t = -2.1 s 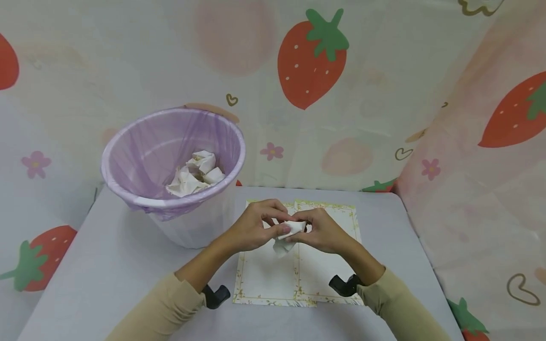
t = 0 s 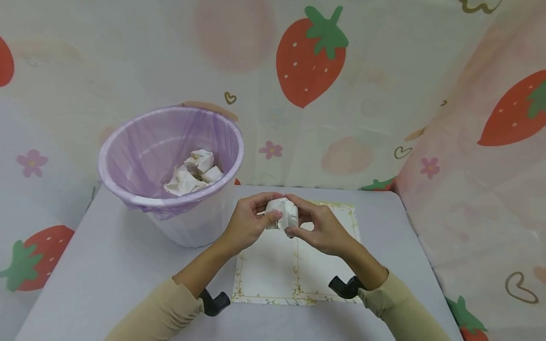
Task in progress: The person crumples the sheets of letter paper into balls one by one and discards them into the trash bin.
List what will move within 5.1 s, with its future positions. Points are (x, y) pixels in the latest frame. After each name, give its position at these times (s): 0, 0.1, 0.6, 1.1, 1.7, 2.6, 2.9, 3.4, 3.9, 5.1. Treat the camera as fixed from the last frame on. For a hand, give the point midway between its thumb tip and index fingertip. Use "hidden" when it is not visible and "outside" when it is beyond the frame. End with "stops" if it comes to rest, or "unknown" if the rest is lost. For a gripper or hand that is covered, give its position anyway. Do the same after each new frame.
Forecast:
crumpled letter paper ball: (282, 213) (282, 215) (281, 220) (286, 211) (289, 210) (291, 215) (292, 216) (293, 214) (291, 210) (296, 147)
left hand: (280, 204) (279, 204) (278, 208) (273, 200) (276, 204) (280, 210) (280, 212) (281, 209) (276, 206) (221, 189)
right hand: (280, 213) (278, 215) (277, 217) (282, 208) (280, 209) (279, 215) (279, 216) (281, 215) (281, 210) (285, 153)

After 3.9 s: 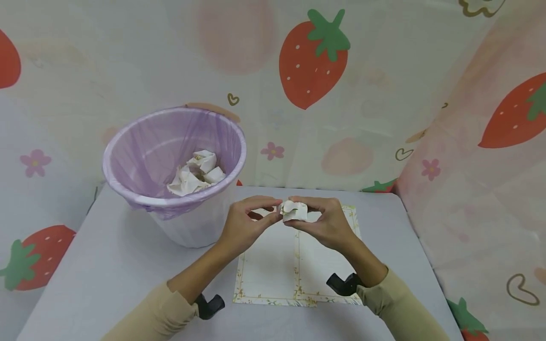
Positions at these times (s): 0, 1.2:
crumpled letter paper ball: (293, 210) (298, 148)
left hand: (278, 206) (224, 189)
right hand: (283, 211) (288, 154)

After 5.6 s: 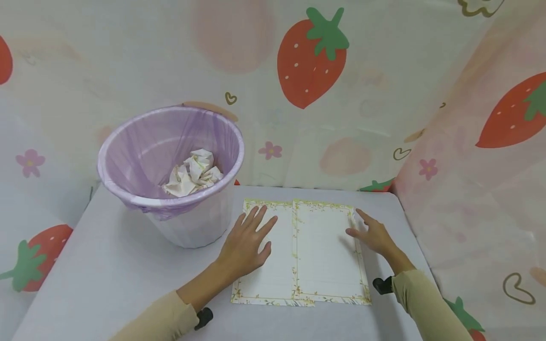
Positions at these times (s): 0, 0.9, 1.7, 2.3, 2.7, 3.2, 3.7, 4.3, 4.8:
floral-bordered letter paper sheet: (329, 251) (329, 251) (322, 253) (315, 260) (311, 251) (306, 246) (306, 246) (301, 241) (300, 241)
left hand: (270, 226) (278, 227) (281, 227) (282, 239) (278, 231) (274, 220) (270, 219) (266, 215) (265, 213)
right hand: (343, 215) (347, 220) (343, 221) (337, 223) (335, 222) (341, 207) (346, 196) (334, 211) (321, 220)

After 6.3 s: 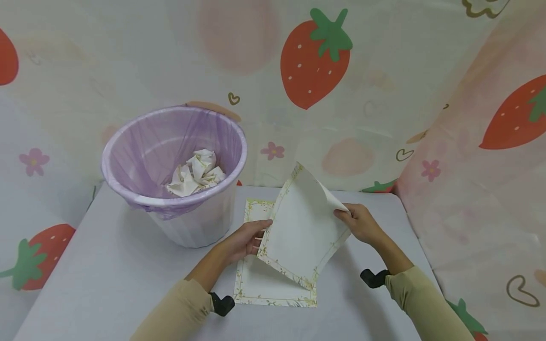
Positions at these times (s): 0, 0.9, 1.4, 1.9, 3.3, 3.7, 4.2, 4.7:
floral-bordered letter paper sheet: (303, 228) (302, 234) (299, 231) (289, 229) (288, 229) (287, 228) (284, 229) (282, 227)
left hand: (272, 221) (261, 211) (270, 212) (265, 211) (269, 209) (271, 208) (273, 206) (275, 204)
right hand: (324, 208) (320, 211) (315, 215) (304, 229) (297, 224) (288, 222) (280, 226) (274, 227)

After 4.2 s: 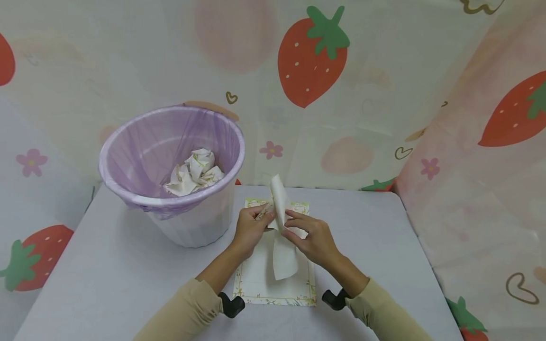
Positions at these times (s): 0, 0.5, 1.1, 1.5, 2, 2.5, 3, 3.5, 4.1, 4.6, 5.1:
floral-bordered letter paper sheet: (282, 228) (281, 226) (275, 225) (276, 224) (278, 232) (275, 236) (273, 239) (279, 241) (286, 237) stops
left hand: (272, 205) (274, 203) (271, 206) (268, 203) (272, 208) (276, 212) (280, 218) (278, 227) (282, 232) stops
right hand: (279, 225) (273, 226) (280, 224) (285, 221) (285, 222) (281, 223) (279, 223) (286, 224) stops

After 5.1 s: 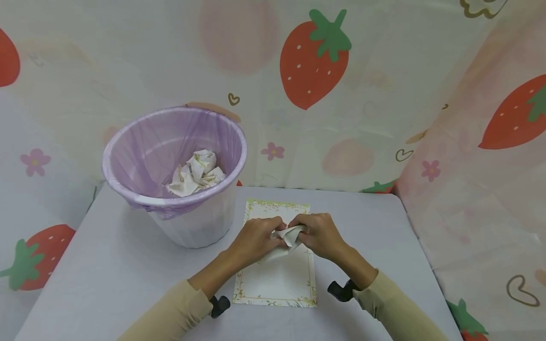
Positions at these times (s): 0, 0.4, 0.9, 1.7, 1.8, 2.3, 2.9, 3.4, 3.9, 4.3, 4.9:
floral-bordered letter paper sheet: (288, 237) (287, 237) (275, 232) (278, 233) (278, 233) (280, 230) (280, 233) (279, 234) (281, 225) (282, 228) (286, 228)
left hand: (282, 233) (277, 230) (271, 225) (275, 224) (274, 225) (278, 225) (279, 224) (279, 224) (280, 220) (281, 225) (283, 225)
right hand: (291, 225) (289, 225) (282, 225) (278, 222) (278, 221) (281, 218) (277, 221) (275, 229) (279, 219) (280, 224) (283, 225)

